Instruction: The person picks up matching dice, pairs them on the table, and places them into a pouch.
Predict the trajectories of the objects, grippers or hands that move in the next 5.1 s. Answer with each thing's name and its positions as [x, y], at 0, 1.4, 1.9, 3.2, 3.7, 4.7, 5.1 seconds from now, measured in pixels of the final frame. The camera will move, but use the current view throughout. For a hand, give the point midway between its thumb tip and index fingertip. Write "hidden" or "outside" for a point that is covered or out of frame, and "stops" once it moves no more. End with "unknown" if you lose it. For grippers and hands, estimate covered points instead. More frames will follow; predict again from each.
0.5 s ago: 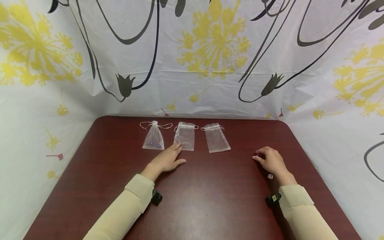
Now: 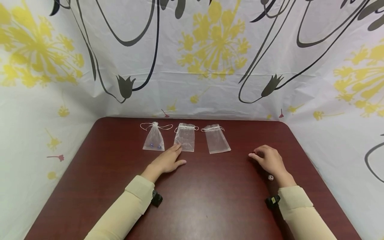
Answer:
red translucent die: [256, 153] [205, 151] [193, 156] [188, 169] stops
right hand: [255, 154] [205, 152] [194, 158] [190, 160] [198, 150] [241, 148] [259, 152]

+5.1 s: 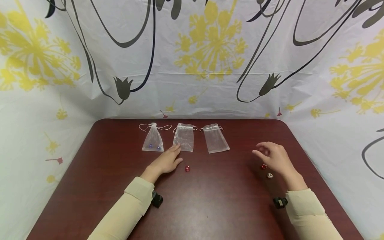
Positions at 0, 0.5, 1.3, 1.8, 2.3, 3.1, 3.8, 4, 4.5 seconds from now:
red translucent die: [263, 167] [263, 167] [263, 165] [259, 156] [252, 151] [226, 149] [201, 159] [197, 165] [197, 168]
right hand: [258, 150] [263, 159] [264, 166] [259, 158] [253, 153] [227, 151] [202, 161] [199, 168] [198, 171]

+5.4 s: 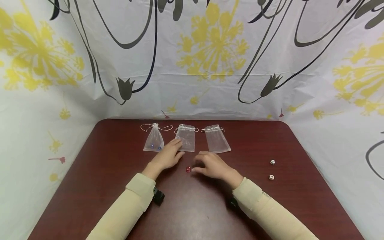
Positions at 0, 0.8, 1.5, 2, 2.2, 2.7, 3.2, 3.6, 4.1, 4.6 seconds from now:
sheer white drawstring pouch: [186, 137] [186, 137] [188, 136] [192, 139] [191, 141] [191, 143] [191, 144] [189, 150] [189, 149] [181, 147]
left hand: [187, 147] [182, 140] [185, 138] [185, 141] [185, 144] [183, 144] [183, 135] [181, 141] [181, 144] [173, 140]
right hand: [196, 168] [190, 159] [198, 143] [205, 134] [204, 135] [204, 137] [206, 137] [207, 139] [197, 141] [196, 143]

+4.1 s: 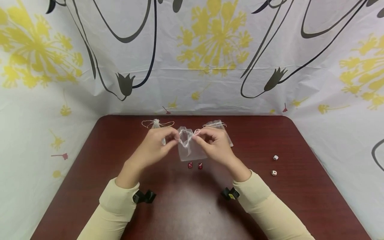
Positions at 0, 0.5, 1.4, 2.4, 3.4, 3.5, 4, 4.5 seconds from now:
red translucent die: [190, 165] [190, 165] [190, 165] [192, 161] [197, 135] [194, 134] [185, 150] [178, 155]
sheer white drawstring pouch: [190, 145] [182, 144] [178, 144] [176, 146] [178, 146] [180, 146] [185, 145] [182, 145]
left hand: [183, 141] [174, 137] [171, 137] [169, 139] [173, 140] [175, 141] [181, 139] [178, 138]
right hand: [198, 138] [197, 140] [193, 162] [194, 161] [198, 137] [196, 135] [186, 136] [194, 137]

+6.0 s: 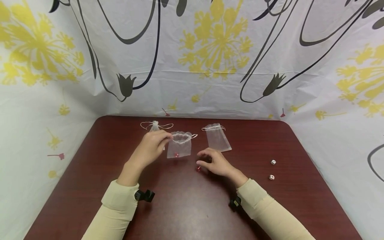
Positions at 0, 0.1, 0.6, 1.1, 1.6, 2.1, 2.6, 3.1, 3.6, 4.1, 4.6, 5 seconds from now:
red translucent die: [177, 155] [177, 155] [176, 156] [176, 157] [177, 157] [176, 155] [179, 155] [182, 156] [185, 156] [191, 151] [188, 157] [186, 155]
red translucent die: [199, 169] [199, 169] [199, 168] [199, 168] [199, 158] [203, 143] [199, 134] [194, 145] [190, 156] [195, 152] [191, 155] [190, 155]
sheer white drawstring pouch: [179, 145] [179, 145] [179, 146] [179, 147] [179, 147] [179, 145] [183, 146] [186, 146] [186, 146] [191, 142] [187, 146] [185, 146]
left hand: [175, 139] [175, 139] [175, 139] [175, 141] [175, 141] [175, 139] [180, 139] [184, 140] [182, 138] [176, 134] [171, 138] [169, 139]
right hand: [201, 159] [201, 161] [200, 166] [200, 170] [200, 160] [204, 145] [200, 136] [194, 137] [199, 142] [209, 136] [212, 137] [212, 139]

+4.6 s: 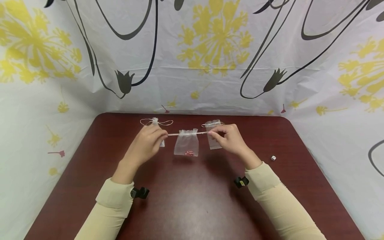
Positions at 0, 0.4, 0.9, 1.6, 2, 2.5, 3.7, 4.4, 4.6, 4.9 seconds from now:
red translucent die: [187, 154] [186, 152] [184, 148] stops
red translucent die: [191, 153] [189, 152] [187, 148] [186, 144] stops
sheer white drawstring pouch: [187, 143] [185, 143] [183, 136] stops
left hand: [170, 135] [169, 136] [169, 128] [174, 126] [187, 135] [207, 145] unknown
right hand: [212, 134] [211, 136] [205, 126] [210, 122] [221, 131] [235, 138] [268, 143] [275, 151] [274, 155] [275, 159]

